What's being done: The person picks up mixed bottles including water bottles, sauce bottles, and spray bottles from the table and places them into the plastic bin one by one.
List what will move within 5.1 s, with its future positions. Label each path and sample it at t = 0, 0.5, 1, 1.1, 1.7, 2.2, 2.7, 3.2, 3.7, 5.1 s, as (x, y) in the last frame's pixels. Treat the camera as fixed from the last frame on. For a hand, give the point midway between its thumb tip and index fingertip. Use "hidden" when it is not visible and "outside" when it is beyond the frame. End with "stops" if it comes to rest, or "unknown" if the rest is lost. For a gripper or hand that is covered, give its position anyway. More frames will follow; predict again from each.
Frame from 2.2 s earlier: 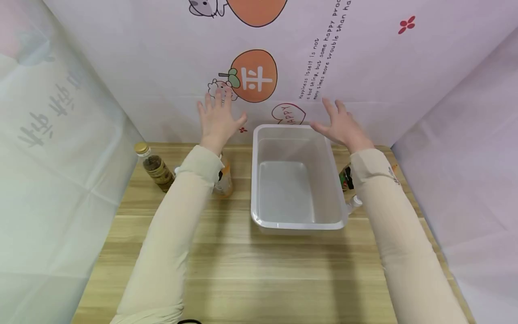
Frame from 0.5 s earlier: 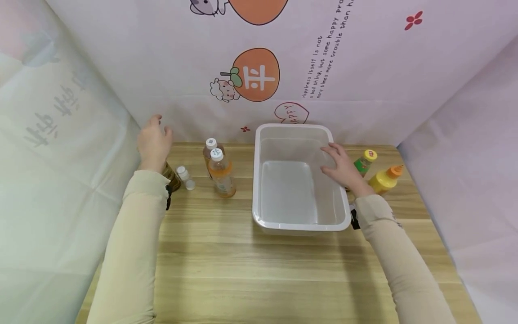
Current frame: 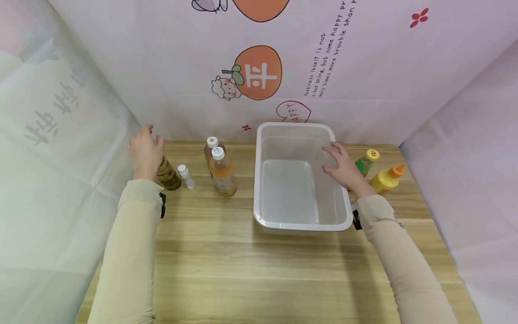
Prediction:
gold-capped oil bottle: (165, 170) (165, 170) (162, 167) (162, 167) (163, 166) (155, 161) (157, 134) (187, 107) (210, 98) (280, 113)
left hand: (160, 130) (154, 140) (152, 142) (150, 142) (150, 144) (142, 135) (137, 98) (162, 65) (203, 51) (292, 74)

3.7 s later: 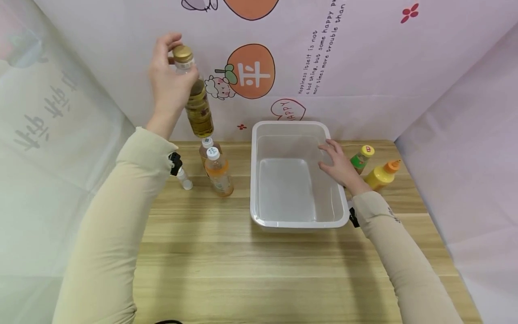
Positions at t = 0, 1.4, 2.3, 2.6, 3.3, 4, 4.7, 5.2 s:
gold-capped oil bottle: (195, 97) (271, 112) (269, 137) (269, 142) (267, 147) stops
left hand: (194, 51) (284, 72) (281, 107) (279, 114) (275, 128) (274, 131) (277, 129) (276, 127)

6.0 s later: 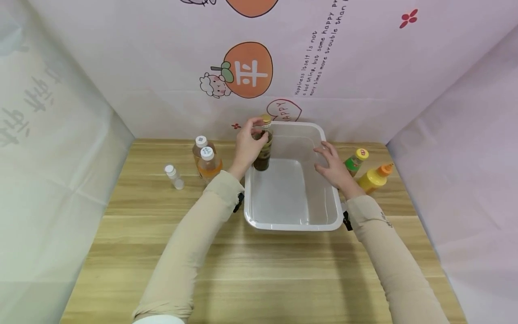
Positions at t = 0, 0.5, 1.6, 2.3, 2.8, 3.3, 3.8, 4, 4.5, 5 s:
gold-capped oil bottle: (263, 146) (280, 146) stops
orange drink bottle with white cap: (210, 167) (210, 167) (210, 167) (210, 167) (210, 167) (223, 172) (227, 172) (227, 172) (227, 172) (230, 169)
left hand: (271, 127) (275, 130) (265, 130) (219, 142) (213, 143) (213, 148) (215, 149) (215, 150) (214, 148) (213, 140)

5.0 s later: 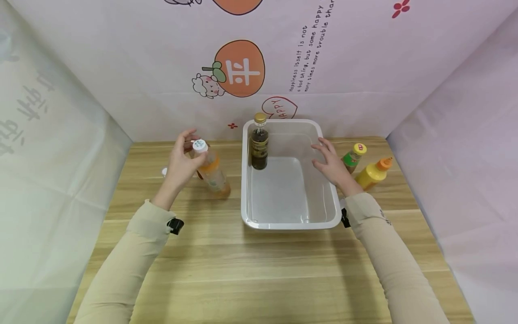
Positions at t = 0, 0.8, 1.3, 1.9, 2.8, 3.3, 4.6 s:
orange drink bottle with white cap: (211, 171) (208, 141) (238, 127) (270, 134) (281, 142) (279, 143) (280, 148)
left hand: (206, 141) (204, 102) (240, 78) (283, 91) (292, 109) (287, 114) (286, 123)

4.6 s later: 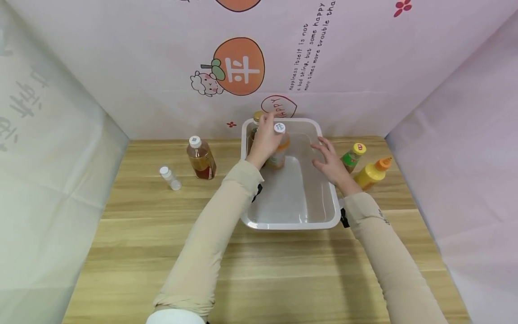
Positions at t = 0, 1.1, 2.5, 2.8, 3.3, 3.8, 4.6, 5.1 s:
left hand: (286, 122) (284, 119) (266, 128) (252, 125) (231, 124) (210, 124) (199, 129) (200, 133)

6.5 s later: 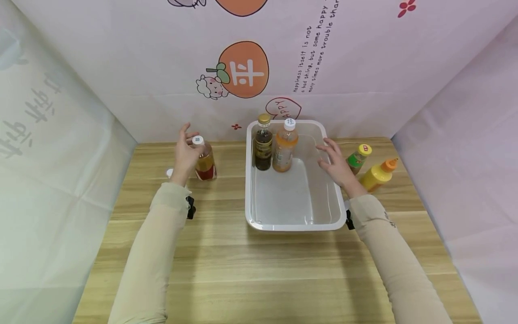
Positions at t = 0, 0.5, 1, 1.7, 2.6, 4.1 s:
brown tea bottle with red label: (204, 159) (202, 147) (219, 138) (233, 134) (260, 138) (265, 164)
left hand: (201, 135) (198, 122) (218, 108) (236, 101) (264, 101) (269, 142)

